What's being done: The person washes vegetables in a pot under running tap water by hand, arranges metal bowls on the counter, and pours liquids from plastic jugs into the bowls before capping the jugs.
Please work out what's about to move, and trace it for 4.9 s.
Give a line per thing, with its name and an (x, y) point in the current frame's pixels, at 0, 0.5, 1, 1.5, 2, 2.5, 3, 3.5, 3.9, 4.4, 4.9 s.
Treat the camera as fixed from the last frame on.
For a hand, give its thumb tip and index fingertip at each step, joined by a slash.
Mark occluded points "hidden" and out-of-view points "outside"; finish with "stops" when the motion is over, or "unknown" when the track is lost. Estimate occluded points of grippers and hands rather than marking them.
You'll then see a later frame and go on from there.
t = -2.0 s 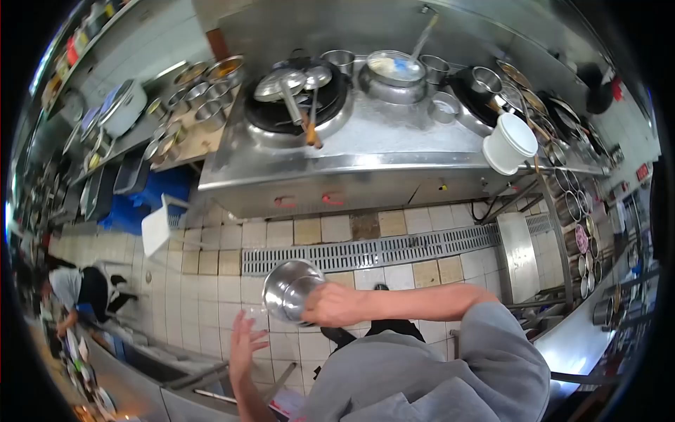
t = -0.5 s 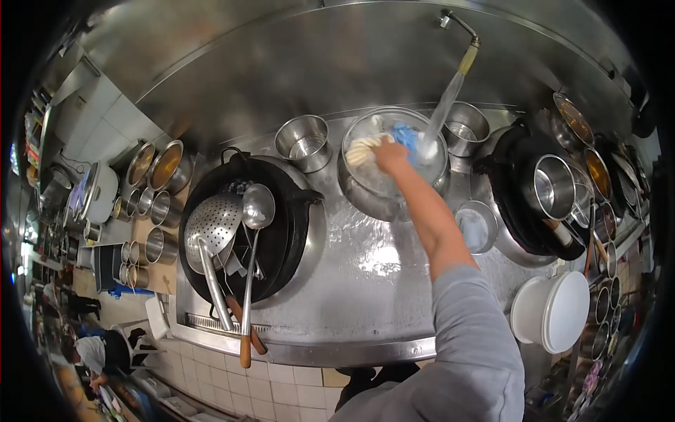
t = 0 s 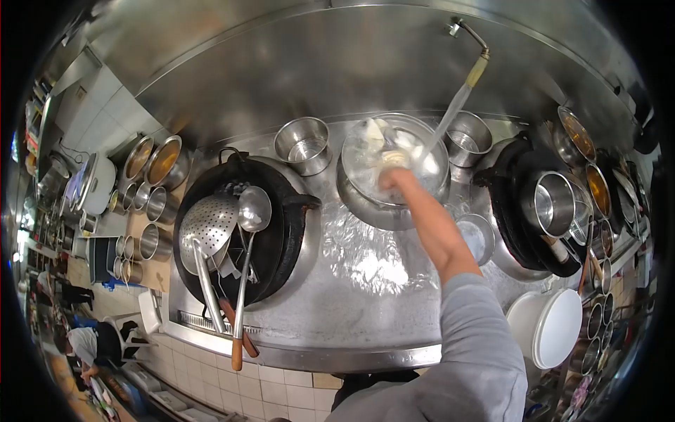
steel pot: hidden hidden hidden hidden hidden outside outside (166, 373) (165, 346) stops
steel pot: hidden hidden hidden hidden hidden outside (202, 405) (154, 356) (161, 334) stops
steel pot: hidden hidden hidden hidden hidden outside (201, 397) (147, 351) (152, 322) stops
pale vegetable pieces: (386, 150) (385, 149) (391, 149) (392, 155) (389, 156) (380, 163) (390, 161) stops
left hand: (231, 399)/(232, 395) (227, 401)/(230, 398) (195, 398)/(200, 395) (216, 403)/(216, 398) (233, 416)/(228, 410) outside outside (169, 380)/(159, 373) (160, 353)/(160, 348) (153, 342)/(161, 343) (154, 337)/(161, 336)
right hand: (384, 185)/(383, 182) (398, 173)/(396, 170) (391, 186)/(389, 188) (397, 185)/(394, 182) (386, 170)/(387, 168) (389, 172)/(392, 170) (235, 350)/(221, 342) (171, 359)/(172, 356) (173, 331)/(175, 332) (164, 332)/(172, 336) (163, 352)/(162, 336)

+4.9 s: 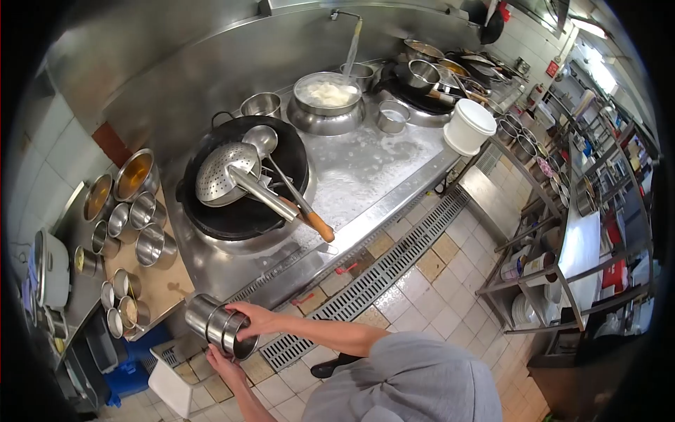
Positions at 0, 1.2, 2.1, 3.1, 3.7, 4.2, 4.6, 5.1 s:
steel pot: (236, 334) (217, 335) (201, 328) (130, 249) stops
steel pot: (219, 325) hidden (231, 336) (195, 317) (180, 316) (192, 322) (191, 325) (149, 293)
steel pot: (202, 314) hidden (219, 324) (195, 310) (194, 292) (202, 297) (201, 297) (236, 305)
left hand: (209, 347)/(215, 345) (185, 344)/(185, 344) (175, 331)/(173, 334) (110, 258)/(109, 261) (167, 322)/(169, 324) (172, 321)/(180, 331) (173, 320)/(172, 317) (136, 303)/(137, 305)
right hand: (237, 333)/(226, 308) (217, 313)/(211, 308) (228, 330)/(226, 320) (194, 320)/(198, 309) (193, 319)/(194, 318) (202, 312)/(213, 324) (211, 328)/(210, 328) (229, 323)/(229, 316)

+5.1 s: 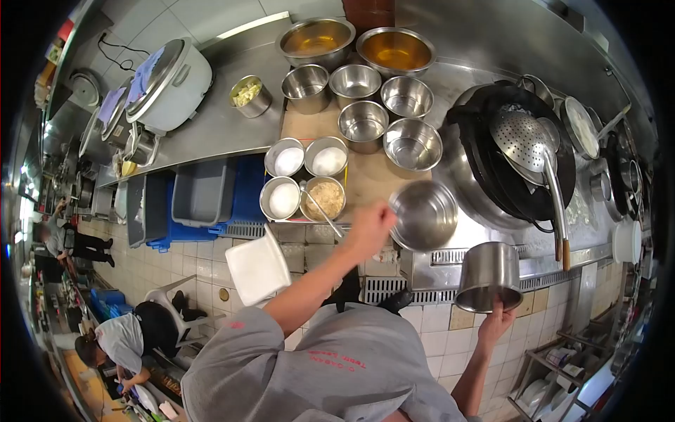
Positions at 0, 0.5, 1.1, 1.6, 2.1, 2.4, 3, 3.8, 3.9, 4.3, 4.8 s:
steel pot: (424, 215) (304, 113) (316, 116) stops
steel pot: (489, 276) (458, 257) (313, 154) (223, 122) (228, 123) (237, 131) (230, 123) stops
white plastic chair: (258, 269) (258, 269) (258, 269) (258, 269) (250, 265) (226, 271) (179, 256) hidden hidden hidden hidden
left hand: (392, 216)/(387, 217) (286, 123)/(287, 131) (235, 161)/(231, 159) (258, 285)/(254, 283) (282, 259)/(276, 260) (252, 266)/(247, 266) (235, 253)/(224, 242) unknown
right hand: (497, 298)/(500, 293) (465, 280)/(471, 271) (318, 144)/(320, 138) (222, 116)/(232, 109) (227, 115)/(240, 108) (232, 113)/(240, 114) (226, 127)/(238, 120) unknown

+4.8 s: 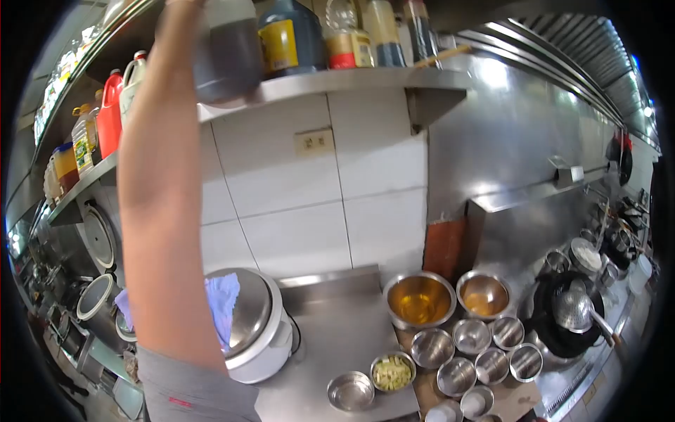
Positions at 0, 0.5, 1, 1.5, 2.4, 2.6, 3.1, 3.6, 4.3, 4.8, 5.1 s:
translucent plastic jug: (225, 51) (402, 319) outside outside (509, 417) (513, 406) (487, 385) (484, 383) (472, 384) stops
small white jug cap: hidden (545, 135) (563, 378) outside hidden hidden hidden hidden hidden hidden hidden
left hand: outside/(180, 1) (486, 186)/(480, 209) unknown

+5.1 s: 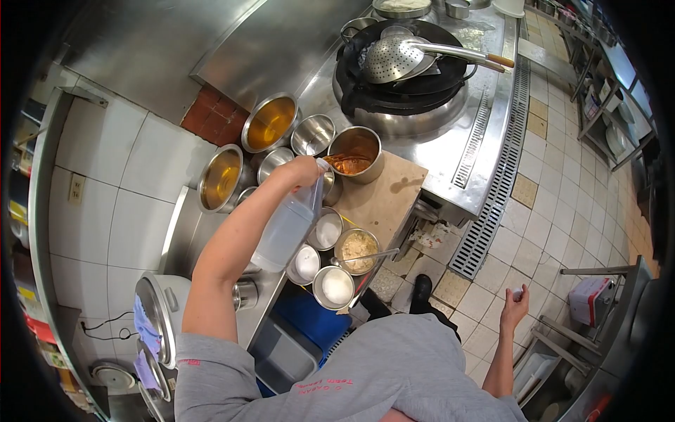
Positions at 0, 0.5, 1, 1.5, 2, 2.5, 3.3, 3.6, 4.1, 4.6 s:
translucent plastic jug: (288, 223) (283, 225) (282, 226) (286, 216) (284, 234) (411, 258) (619, 96) hidden hidden outside
small white jug cap: (517, 295) (517, 293) (516, 296) (514, 290) (370, 205) (541, 246) hidden hidden hidden hidden
left hand: (322, 172)/(305, 183) (319, 174)/(300, 186) (317, 176)/(297, 186) (311, 158)/(298, 168) (307, 188)/(296, 189) (450, 264)/(425, 247) (621, 87)/(612, 84) unknown
right hand: (509, 290)/(523, 284) (508, 289)/(524, 283) (507, 290)/(519, 287) (506, 283)/(517, 280) (365, 225)/(368, 184) (533, 258)/(543, 230) (633, 174)/(630, 173) (613, 232)/(610, 236) (624, 196)/(621, 201) (621, 116)/(620, 123)

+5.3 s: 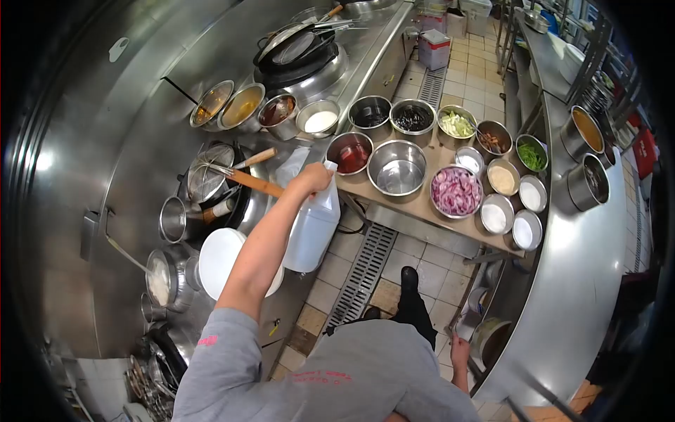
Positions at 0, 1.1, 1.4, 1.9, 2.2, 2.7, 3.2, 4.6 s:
translucent plastic jug: (312, 224) (323, 214) (326, 216) (319, 257) (292, 376) outside outside outside
small white jug cap: hidden hidden hidden (407, 264) (298, 354) outside outside outside
left hand: (334, 172)/(319, 184) (340, 171)/(332, 180) (343, 169)/(332, 179) (315, 235)/(310, 240) (303, 363)/(297, 364) outside outside outside
right hand: (455, 334)/(452, 344) (469, 293)/(470, 304) (465, 289)/(467, 299) (404, 272)/(404, 259) (306, 361)/(291, 351) outside outside outside

